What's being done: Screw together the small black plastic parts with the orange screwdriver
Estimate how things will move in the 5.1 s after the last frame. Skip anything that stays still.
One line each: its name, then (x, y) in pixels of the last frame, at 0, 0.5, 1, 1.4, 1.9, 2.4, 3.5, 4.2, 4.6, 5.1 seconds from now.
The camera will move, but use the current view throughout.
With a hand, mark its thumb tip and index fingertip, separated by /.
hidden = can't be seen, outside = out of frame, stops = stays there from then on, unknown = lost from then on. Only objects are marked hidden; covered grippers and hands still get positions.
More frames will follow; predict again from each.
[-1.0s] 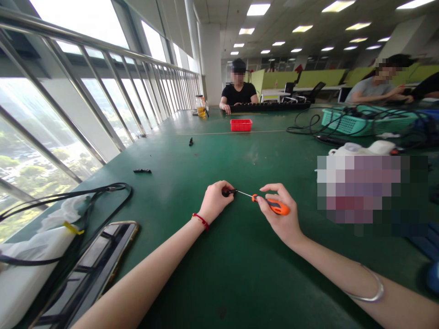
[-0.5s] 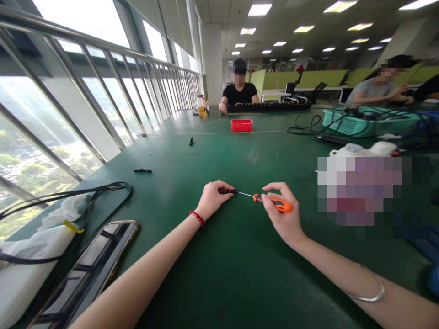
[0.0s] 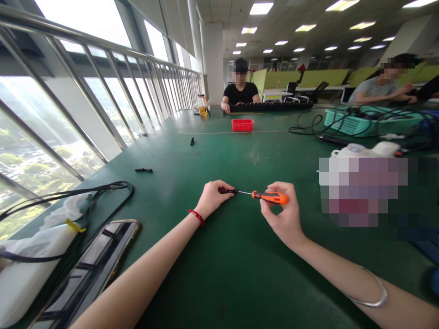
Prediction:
orange screwdriver: (268, 196) (272, 203) (270, 205) (270, 204) (266, 197) (270, 206) (270, 205) (268, 197) (269, 195) (263, 197)
small black plastic part: (228, 191) (228, 191) (228, 191) (228, 192) (228, 191) (228, 192) (228, 192) (229, 191) (231, 189) (250, 198)
left hand: (233, 195)/(234, 191) (234, 195)/(234, 191) (234, 195)/(235, 192) (234, 194)/(234, 192) (233, 195)/(234, 192) (234, 195)/(235, 192) (233, 194)/(234, 192) (233, 194)/(234, 192) (235, 192)/(237, 190) (250, 200)/(250, 199)
right hand: (262, 201)/(269, 190) (262, 200)/(270, 188) (261, 201)/(264, 193) (260, 200)/(265, 192) (260, 203)/(266, 189) (259, 203)/(264, 193) (261, 203)/(268, 188) (261, 203)/(264, 189) (260, 196)/(257, 193) (253, 201)/(251, 198)

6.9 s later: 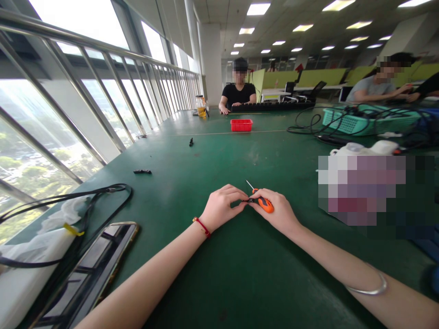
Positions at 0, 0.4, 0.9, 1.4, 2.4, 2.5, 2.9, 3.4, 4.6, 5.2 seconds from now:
orange screwdriver: (261, 199) (260, 199) (258, 200) (256, 196) (268, 191) (266, 193) (264, 195) (263, 197) stops
small black plastic part: (250, 201) (250, 201) (249, 203) (246, 199) (196, 184) (167, 184) (145, 198) stops
left hand: (246, 202)/(250, 203) (244, 203)/(246, 203) (243, 204)/(245, 203) (242, 201)/(245, 201) (196, 190)/(197, 190) (170, 190)/(169, 189) (138, 198)/(136, 198) (147, 195)/(145, 195) stops
right hand: (252, 203)/(251, 202) (252, 205)/(251, 203) (251, 206)/(250, 203) (250, 201)/(247, 198) (259, 193)/(257, 194) (258, 194)/(255, 196) (256, 197)/(253, 199) (253, 199)/(251, 200) stops

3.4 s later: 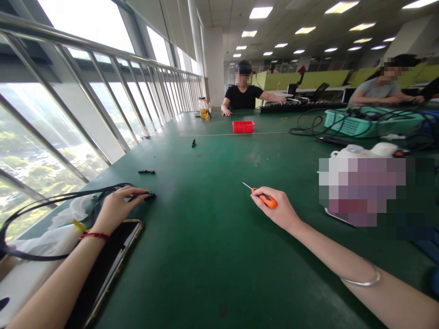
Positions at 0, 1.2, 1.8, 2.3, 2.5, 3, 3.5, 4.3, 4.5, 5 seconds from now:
orange screwdriver: (263, 196) (262, 197) (262, 198) (261, 198) (262, 198) (266, 193) (265, 209) (266, 207) (267, 210) (266, 212)
small black plastic part: (150, 196) (148, 196) (148, 195) (150, 195) (152, 195) (214, 198) (230, 195) stops
left hand: (151, 193)/(149, 193) (150, 197)/(148, 195) (150, 195)/(149, 193) (154, 196)/(152, 195) (155, 196)/(152, 196) (215, 200)/(217, 199) (230, 197)/(233, 192) (230, 198)/(236, 196) stops
right hand: (254, 198)/(252, 200) (253, 200)/(251, 201) (253, 201)/(251, 201) (253, 201)/(250, 201) (254, 200)/(250, 198) (263, 198)/(262, 192) (260, 209)/(260, 208) (259, 208)/(260, 207) (257, 211)/(260, 209) (256, 212)/(258, 203)

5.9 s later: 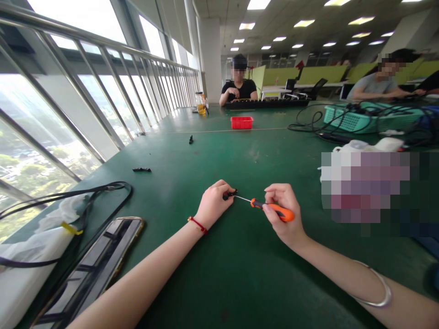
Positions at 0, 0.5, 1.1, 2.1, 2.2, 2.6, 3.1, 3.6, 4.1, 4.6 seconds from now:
orange screwdriver: (272, 208) (272, 209) (269, 204) (270, 210) (269, 210) (270, 210) (267, 199) (270, 212) (270, 212) (275, 204)
right hand: (263, 205)/(265, 197) (265, 205)/(264, 198) (263, 207)/(267, 194) (261, 209)/(264, 195) (261, 209)/(262, 197) (260, 209)/(261, 199) (262, 208)/(268, 191) (260, 211)/(265, 189) (261, 207)/(260, 208) (270, 197)/(266, 204)

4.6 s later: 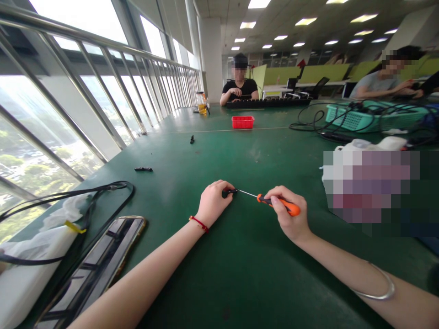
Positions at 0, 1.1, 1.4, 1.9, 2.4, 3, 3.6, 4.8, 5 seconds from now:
right hand: (271, 197)/(268, 204) (268, 196)/(267, 202) (268, 198)/(277, 185) (264, 201)/(269, 193) (263, 201)/(266, 193) (264, 201)/(272, 185) (262, 204)/(265, 195) stops

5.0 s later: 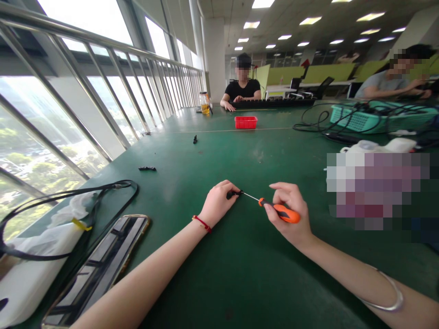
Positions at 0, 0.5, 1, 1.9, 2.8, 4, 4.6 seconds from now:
orange screwdriver: (278, 209) (277, 210) (272, 198) (276, 211) (271, 207) (260, 196) (259, 199)
small black plastic part: (233, 194) (233, 194) (234, 194) (234, 193) (234, 193) (252, 200) (251, 204)
left hand: (235, 195)/(240, 194) (236, 195)/(240, 194) (236, 196)/(240, 195) (236, 195)/(240, 195) (236, 195)/(240, 194) (251, 203)/(250, 201) (250, 205)/(254, 205)
right hand: (265, 206)/(269, 193) (264, 206)/(267, 196) (266, 206)/(271, 189) (264, 208)/(266, 195) (261, 207)/(259, 202) (256, 203)/(253, 200) (254, 208)/(253, 206)

